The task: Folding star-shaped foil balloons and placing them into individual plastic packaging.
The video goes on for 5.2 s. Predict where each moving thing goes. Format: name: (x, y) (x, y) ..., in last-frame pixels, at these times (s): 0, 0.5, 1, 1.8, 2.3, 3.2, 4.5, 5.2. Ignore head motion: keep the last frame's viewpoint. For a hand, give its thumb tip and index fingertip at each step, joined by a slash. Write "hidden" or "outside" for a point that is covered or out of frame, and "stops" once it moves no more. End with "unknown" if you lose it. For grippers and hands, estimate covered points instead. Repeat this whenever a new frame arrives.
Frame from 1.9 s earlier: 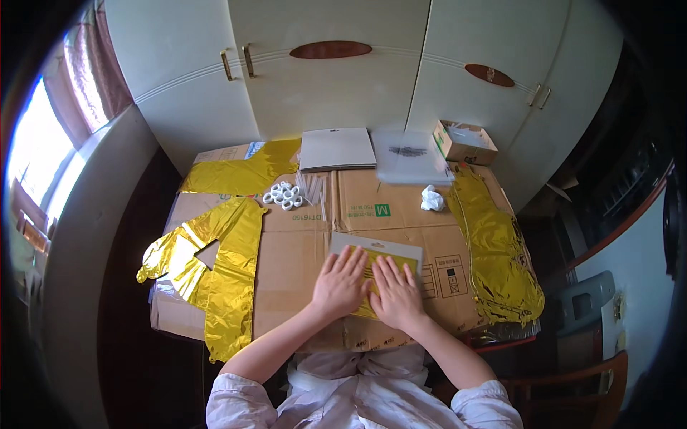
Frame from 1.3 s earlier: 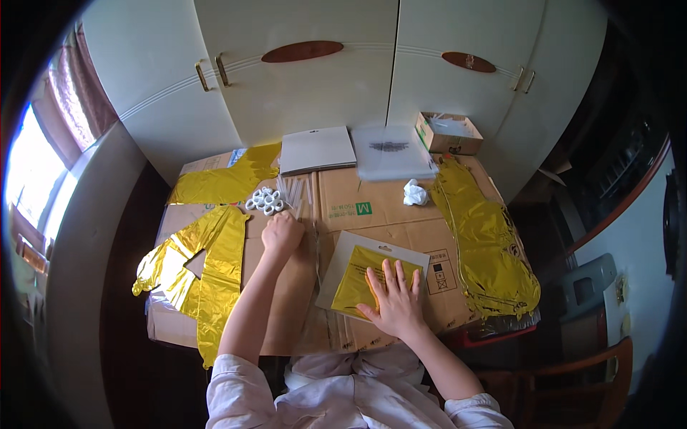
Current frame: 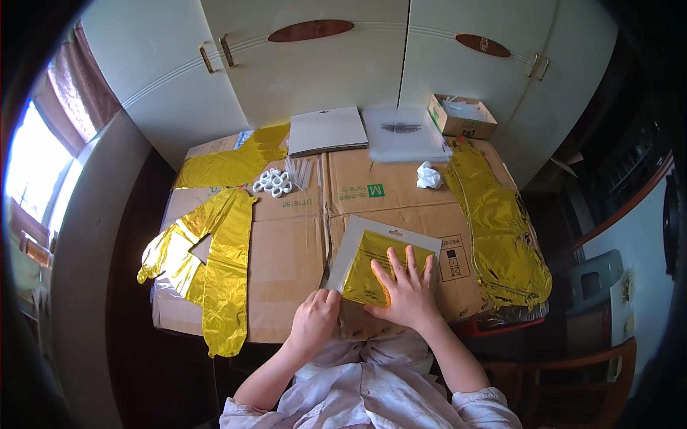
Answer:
clear packet with folded gold balloons: (384, 268) (383, 268) (396, 270) (405, 267) (402, 277) (394, 288) stops
clear plastic straw: (336, 286) (341, 283) (362, 286) (367, 290) (364, 295) (356, 303) stops
left hand: (335, 306)/(333, 302) (330, 305)/(336, 297) (355, 321)/(362, 312) (356, 324)/(366, 312) (360, 342)/(360, 325) (355, 338)/(358, 333) (345, 323)/(338, 326) (398, 352)/(390, 311)
right hand: (367, 308)/(376, 262) (369, 309)/(374, 264) (403, 312)/(389, 265) (374, 329)/(376, 328) (437, 325)/(436, 328) (439, 332)/(446, 319) (440, 313)/(451, 308) (442, 322)/(438, 313)

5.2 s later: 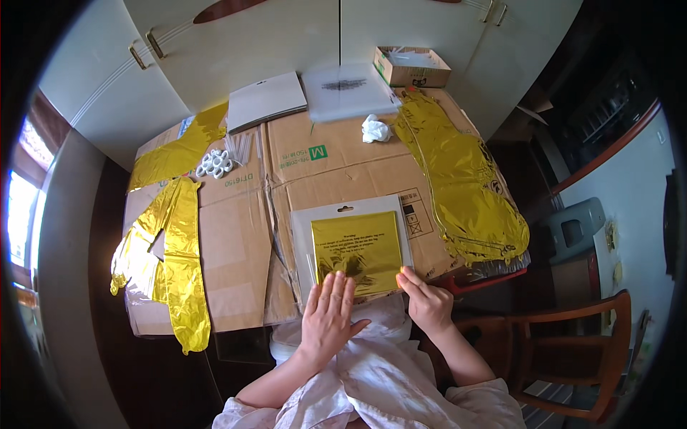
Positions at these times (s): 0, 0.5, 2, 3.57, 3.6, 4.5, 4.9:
clear packet with folded gold balloons: (352, 251) (354, 255) (339, 257) (380, 334) (381, 335) (490, 272) hidden
left hand: (367, 321)/(349, 279) (331, 326)/(310, 290) (297, 267)/(274, 235) (338, 330)/(335, 324) (340, 331)/(339, 325) (355, 343)/(369, 334) (344, 350)/(352, 331)
right hand: (409, 285)/(403, 276) (418, 293)/(410, 281) (390, 270)/(389, 254) (444, 330)/(460, 299) (428, 338)/(448, 299) (498, 262)/(496, 263) (451, 278)/(453, 280)

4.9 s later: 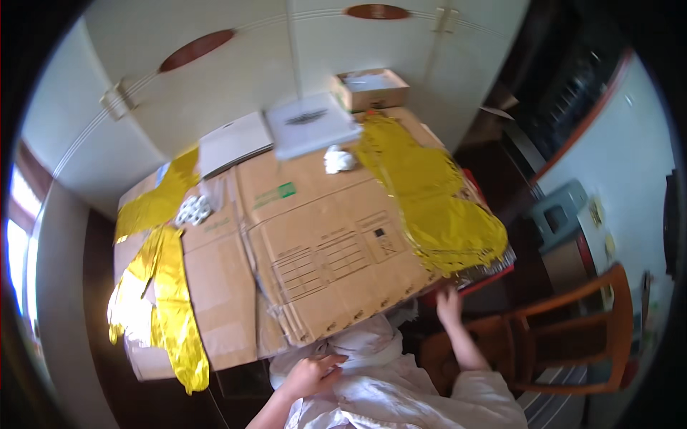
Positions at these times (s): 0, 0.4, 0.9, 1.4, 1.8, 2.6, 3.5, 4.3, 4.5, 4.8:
left hand: (341, 373)/(346, 354) (304, 371)/(309, 371) (242, 389)/(249, 389) (227, 370)/(220, 365) (189, 386)/(186, 383) (211, 379)/(209, 381) (189, 360)/(186, 356) (196, 357)/(194, 355) (200, 363)/(194, 358) (201, 354)/(196, 353)
right hand: (438, 289)/(441, 291) (307, 365)/(311, 364) (240, 397)/(235, 391) unknown

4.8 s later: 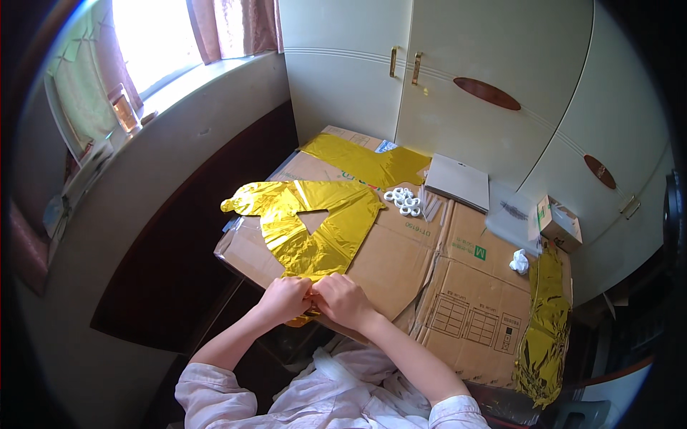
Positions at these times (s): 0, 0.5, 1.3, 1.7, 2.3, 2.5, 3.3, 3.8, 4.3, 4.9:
gold foil number 4 balloon: (319, 235) (320, 235) (288, 205) (266, 205) (276, 208) (271, 214) (200, 205) (139, 224) (377, 275) (499, 306)
left hand: (309, 299)/(304, 294) (302, 286)/(298, 284) (224, 218)/(227, 222) (178, 217)/(180, 219) (314, 199)/(297, 195) (304, 201)/(297, 199) (167, 203)/(170, 211) (143, 211)/(138, 213) (373, 322)/(364, 318) (416, 309)/(418, 244)
right hand: (314, 300)/(317, 295) (319, 302)/(319, 294) (315, 303)/(319, 259) stops

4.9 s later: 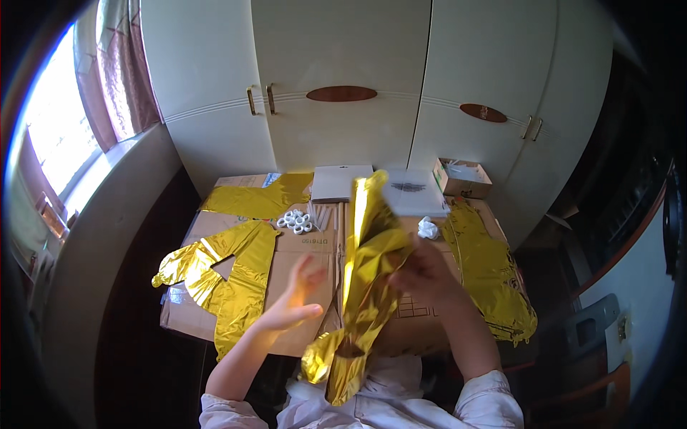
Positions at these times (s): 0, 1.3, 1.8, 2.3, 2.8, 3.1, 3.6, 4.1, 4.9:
gold foil number 4 balloon: (365, 279) (368, 283) (395, 280) (400, 260) stops
gold foil number 1 balloon: (489, 270) (489, 270) (489, 270) (489, 270) (489, 273) (489, 272) (487, 272) (499, 261) (573, 178)
left hand: (320, 308)/(309, 253) (310, 279)/(305, 271) (345, 291)/(348, 265) (357, 294)/(364, 263) (451, 297)/(456, 285) (455, 299)/(463, 285) (468, 297)/(468, 291) (477, 290)/(480, 264) (479, 287)/(482, 260)
right hand: (390, 279)/(381, 244) (409, 249)/(413, 243) (463, 285)/(474, 259) (474, 300)/(472, 293) (461, 309)/(470, 304) (473, 301)/(474, 301) (479, 295)/(479, 298) (517, 257)/(519, 256) (592, 135)/(593, 130)

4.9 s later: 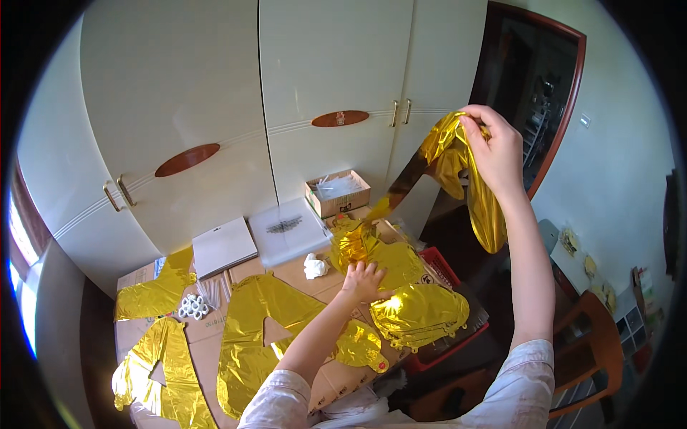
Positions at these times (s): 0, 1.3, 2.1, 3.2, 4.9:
gold foil number 1 balloon: (451, 166) (313, 338) (279, 350) (277, 350) (261, 352)
left hand: (391, 296)/(384, 268) (272, 296)/(280, 304) (255, 317)/(237, 297) unknown
right hand: (464, 118)/(465, 111) (355, 386)/(339, 379) (294, 423)/(286, 415) (330, 336)/(326, 313) (282, 393)/(266, 377)

